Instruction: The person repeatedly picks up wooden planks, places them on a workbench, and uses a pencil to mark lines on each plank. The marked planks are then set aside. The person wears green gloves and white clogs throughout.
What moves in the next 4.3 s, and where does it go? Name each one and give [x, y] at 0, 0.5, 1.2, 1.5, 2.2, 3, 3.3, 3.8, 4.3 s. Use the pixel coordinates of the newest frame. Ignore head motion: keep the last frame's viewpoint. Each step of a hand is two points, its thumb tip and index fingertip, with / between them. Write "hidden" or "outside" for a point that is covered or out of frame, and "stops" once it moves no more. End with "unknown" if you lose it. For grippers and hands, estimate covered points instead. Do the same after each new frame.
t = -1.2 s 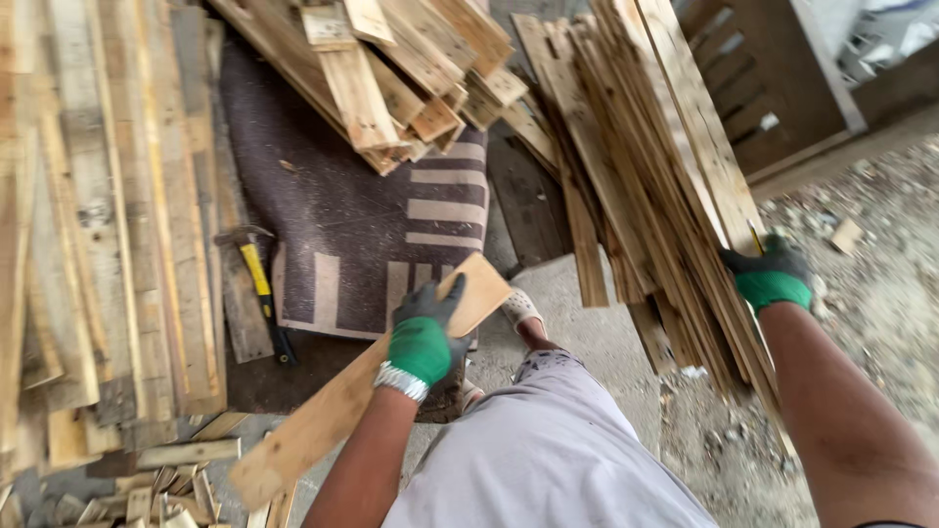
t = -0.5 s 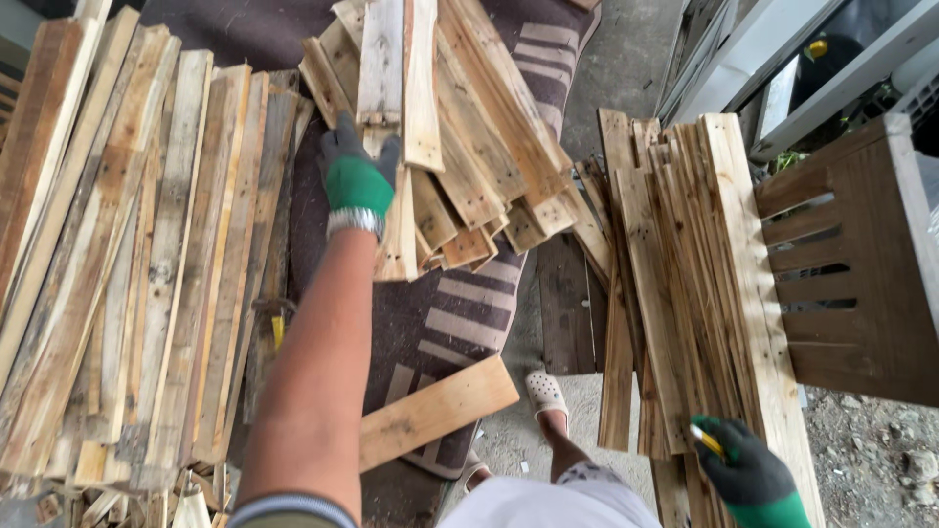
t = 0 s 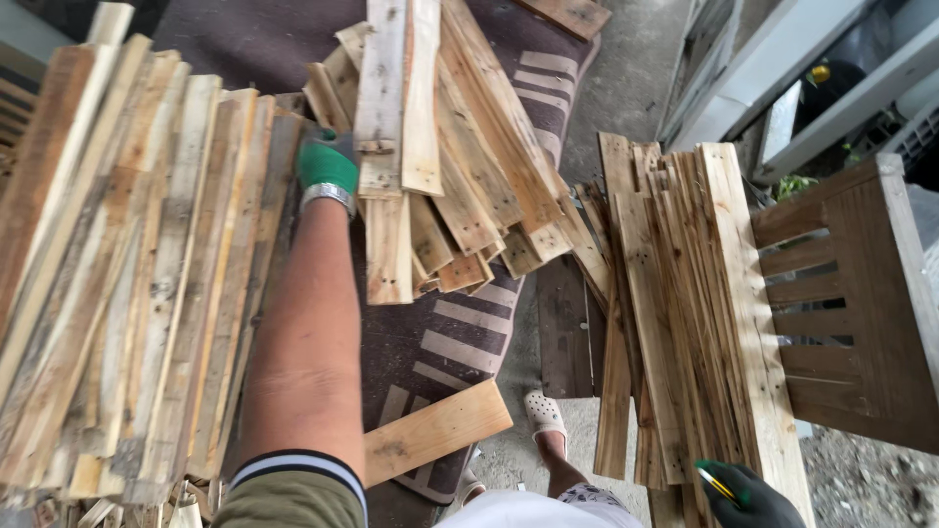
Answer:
short wide light-orange plank: [377, 455] [377, 455] [377, 455] [377, 455] [382, 448] [322, 445] [380, 478] [358, 489] [358, 490]
long weathered plank with jagged end: [383, 70] [365, 70] [318, 385] [343, 430] [398, 523] [378, 497] [361, 505] stops
yellow pencil: [714, 483] [639, 455] [419, 363] [418, 438] [386, 442] [319, 447] [366, 480] [339, 492] [328, 500]
left hand: [364, 129]/[340, 129] [352, 125]/[347, 125] outside outside outside outside outside outside outside
right hand: [701, 491]/[696, 465] [635, 461]/[626, 437] [396, 350]/[385, 353] [372, 397]/[379, 404] [402, 482]/[384, 427] [354, 484]/[298, 443] [389, 520]/[356, 467] outside/[329, 480] outside/[320, 487]

